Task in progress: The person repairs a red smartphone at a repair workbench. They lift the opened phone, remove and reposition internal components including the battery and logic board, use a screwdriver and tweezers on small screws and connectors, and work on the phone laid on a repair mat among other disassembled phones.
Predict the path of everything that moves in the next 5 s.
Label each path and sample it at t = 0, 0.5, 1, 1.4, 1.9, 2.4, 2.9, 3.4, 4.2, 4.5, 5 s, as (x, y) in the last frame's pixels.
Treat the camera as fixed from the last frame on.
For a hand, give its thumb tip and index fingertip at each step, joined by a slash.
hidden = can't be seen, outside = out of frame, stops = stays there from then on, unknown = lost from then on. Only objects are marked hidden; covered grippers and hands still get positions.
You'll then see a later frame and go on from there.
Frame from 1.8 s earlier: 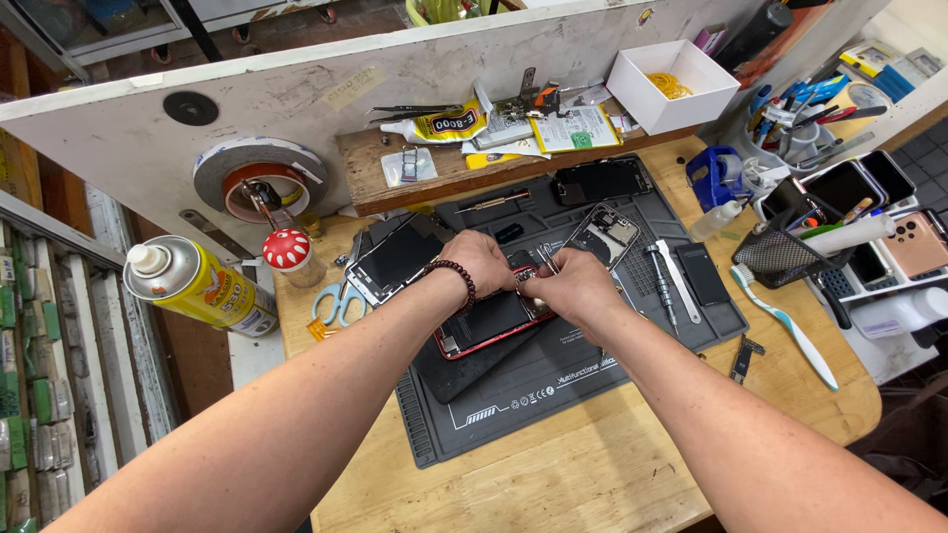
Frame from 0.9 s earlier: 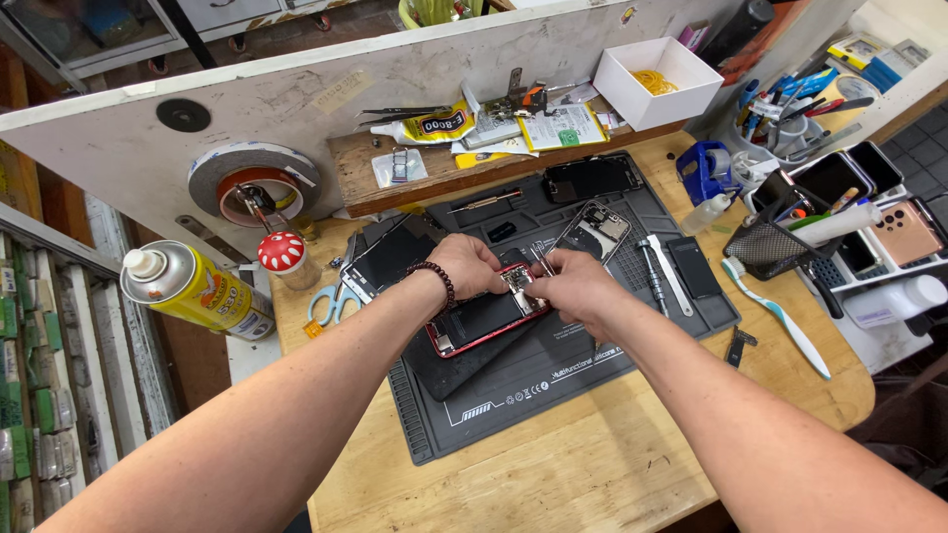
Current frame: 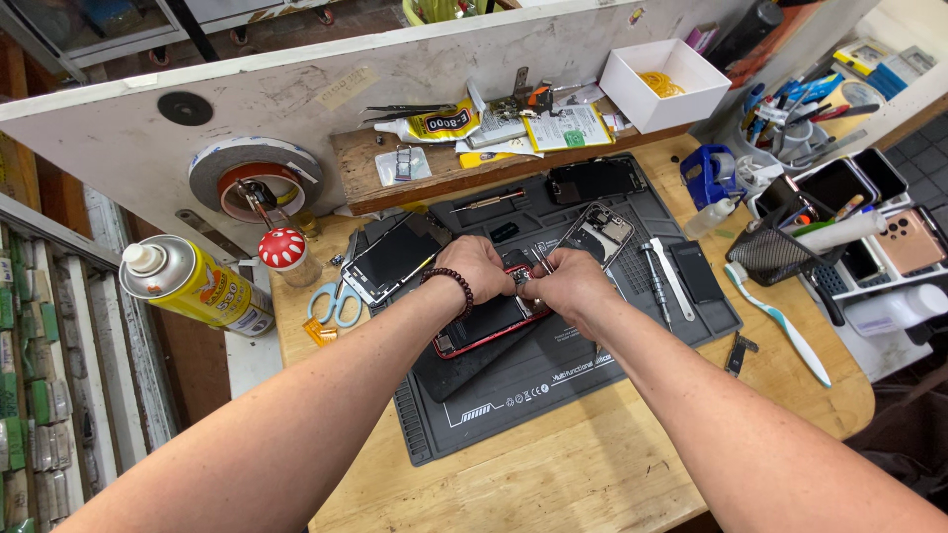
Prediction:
curved metal tweezers: (544, 262) (544, 262) (552, 263) (517, 283) (516, 303) (516, 325) (525, 335) (530, 339) (529, 342) (531, 342) (534, 336)
left hand: (517, 293)/(495, 275) (498, 289)/(498, 271) (456, 287)/(457, 274) (492, 324)/(470, 281) (488, 340)/(467, 284) (508, 273)/(501, 272) (503, 279)/(500, 275) (502, 277)/(498, 276) (505, 280)/(500, 279) (505, 279)/(499, 277) (454, 286)/(455, 283)
right hand: (520, 295)/(532, 284) (521, 295)/(535, 284) (529, 282)/(541, 282) (518, 293)/(507, 271) (517, 294)/(508, 282) (516, 332)/(519, 301) (521, 343)/(526, 319) (526, 348)/(526, 320) (527, 354)/(525, 321) (529, 355)/(526, 321) (524, 341)/(530, 324)

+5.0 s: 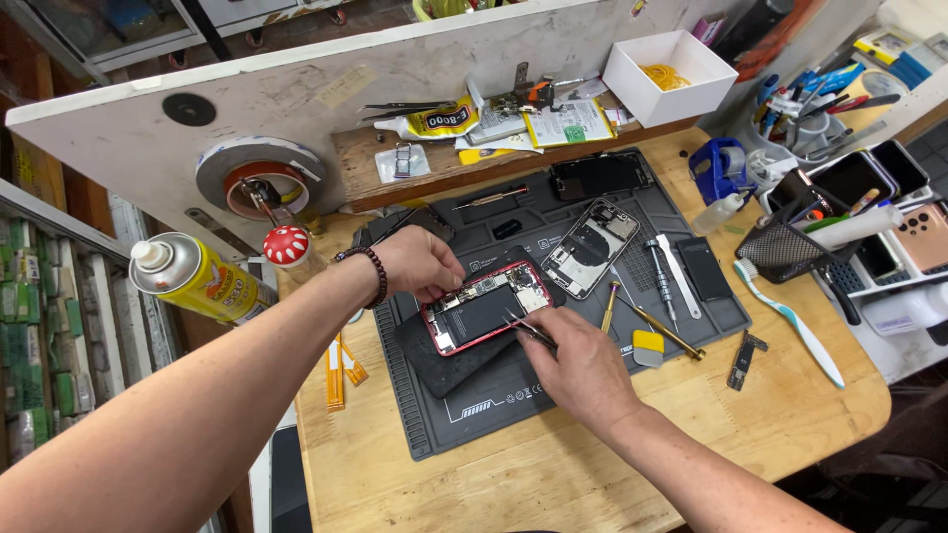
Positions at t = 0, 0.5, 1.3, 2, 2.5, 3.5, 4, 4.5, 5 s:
curved metal tweezers: (533, 332) (554, 305) stops
left hand: (456, 282)/(457, 279) (460, 288)/(457, 288) (458, 291)/(456, 290) (467, 286)/(456, 289) (467, 291)/(456, 293) (467, 292)/(455, 292) (463, 302)/(458, 291) stops
right hand: (523, 336)/(530, 319) (529, 315)/(558, 287) (529, 313)/(540, 295) stops

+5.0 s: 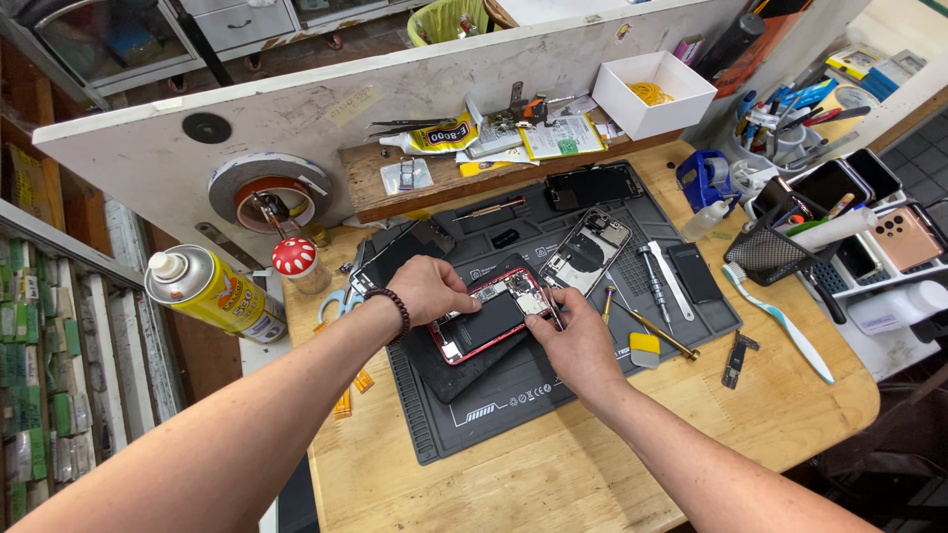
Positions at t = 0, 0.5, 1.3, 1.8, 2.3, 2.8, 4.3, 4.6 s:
curved metal tweezers: (555, 309) (552, 308) (554, 310) (554, 311) (556, 311) (494, 325) (457, 313) (502, 300)
left hand: (470, 309)/(458, 302) (475, 307)/(458, 300) (473, 308)/(460, 301) (471, 310)/(459, 301) (471, 310)/(457, 302) (477, 361)/(452, 296) (467, 347)/(440, 301) (470, 349)/(438, 299)
right hand: (528, 317)/(540, 299) (529, 319)/(541, 301) (531, 320)/(541, 303) (530, 320)/(541, 303) (529, 321)/(541, 303) (491, 337)/(485, 310) (458, 325)/(464, 303) (492, 312)/(501, 279)

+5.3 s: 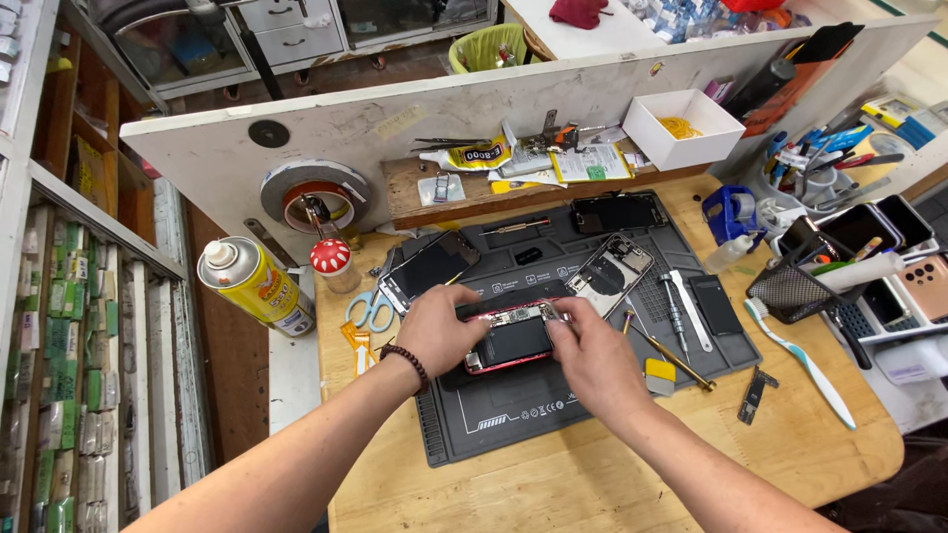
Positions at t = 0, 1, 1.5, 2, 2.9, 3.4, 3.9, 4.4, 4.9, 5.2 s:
curved metal tweezers: (560, 315) (519, 333) (523, 332) (523, 333) (597, 382) (591, 375) stops
gold and black screwdriver: (674, 357) (674, 357) (674, 357) (674, 357) (674, 357) (661, 347) (650, 338) (674, 307) (666, 282) (648, 276)
left hand: (490, 328)/(474, 299) (495, 324)/(487, 315) (495, 320)/(490, 315) (499, 323)/(490, 317) (506, 382)/(484, 294) (500, 386)/(492, 294) (510, 376)/(488, 293) (504, 379)/(485, 302) (499, 386)/(478, 294) (514, 372)/(487, 300)
right hand: (552, 325)/(557, 310) (521, 342)/(515, 329) (524, 339)/(520, 327) (526, 342)/(521, 332) (596, 355)/(602, 359) (619, 339)/(622, 332) (663, 352)/(673, 351) (672, 329)/(678, 330) (639, 297)/(648, 307) (632, 291)/(644, 300)

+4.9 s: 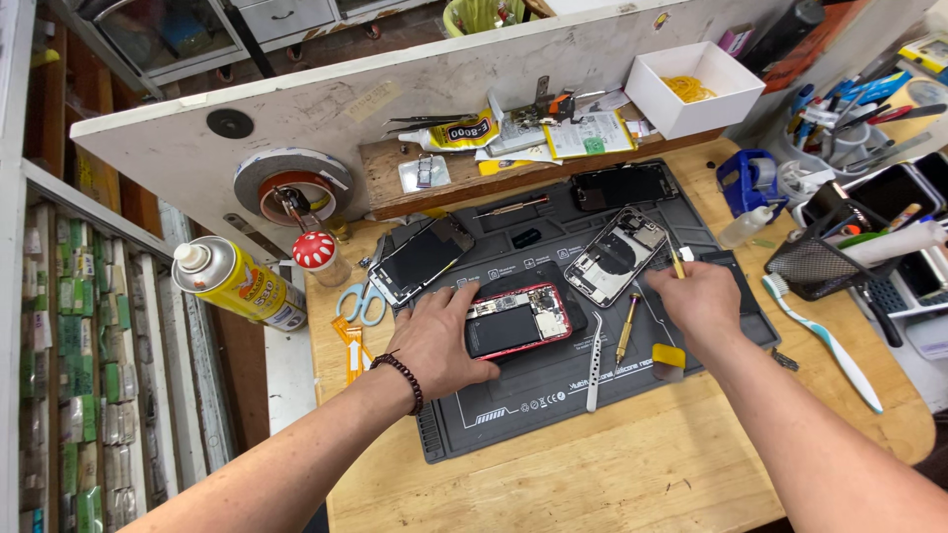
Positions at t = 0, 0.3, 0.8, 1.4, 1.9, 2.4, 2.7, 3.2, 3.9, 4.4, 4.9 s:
gold and black screwdriver: (675, 259) (656, 252) (681, 243) (610, 285) (617, 294) (617, 272) (648, 259) (686, 279) (673, 291) hidden hidden
gold screwdriver with pink cap: (627, 329) (627, 329) (627, 329) (627, 329) (627, 329) (627, 329) (627, 329) (627, 329) (635, 331) (646, 271) (504, 207)
left hand: (495, 378)/(471, 281) (510, 363)/(481, 286) (463, 271)/(427, 226) (431, 288)/(405, 223) (420, 294)/(404, 221) (417, 284)/(387, 224) (445, 299)/(443, 256) (495, 359)/(460, 290) (498, 363)/(460, 310) (500, 362)/(460, 305) (493, 354)/(455, 298)
right hand: (647, 275)/(656, 285) (639, 267)/(653, 276) (661, 252)/(670, 271) (587, 294)/(602, 291) (612, 305)/(619, 302) (616, 284)/(624, 263) (650, 256)/(630, 232) (673, 273)/(679, 278) (627, 325)/(648, 346) (656, 260)/(660, 258) (513, 209)/(518, 204)

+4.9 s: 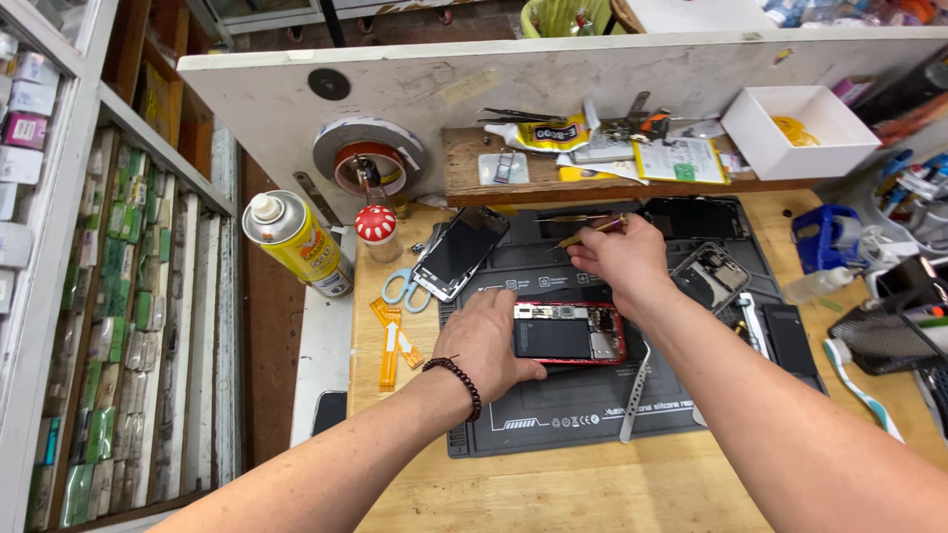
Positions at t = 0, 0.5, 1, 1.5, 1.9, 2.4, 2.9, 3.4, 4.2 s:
gold screwdriver with pink cap: (591, 231) (572, 226) (711, 318) (684, 364) (653, 369) (643, 368) (637, 378) (640, 377) (662, 398)
left hand: (541, 374)/(511, 310) (538, 374)/(509, 304) (543, 382)/(515, 313) (565, 361)/(543, 330) (586, 371)/(572, 357) (574, 361)/(559, 358) (571, 369)/(555, 367) (565, 375)/(551, 376) (574, 381)/(558, 383)
right hand: (583, 230)/(589, 225) (577, 227)/(578, 224) (699, 302)/(698, 305) (667, 332)/(666, 334) (639, 329)/(645, 329) (627, 326)/(642, 314) (620, 338)/(644, 320) (611, 340)/(656, 310) (618, 345)/(676, 302)

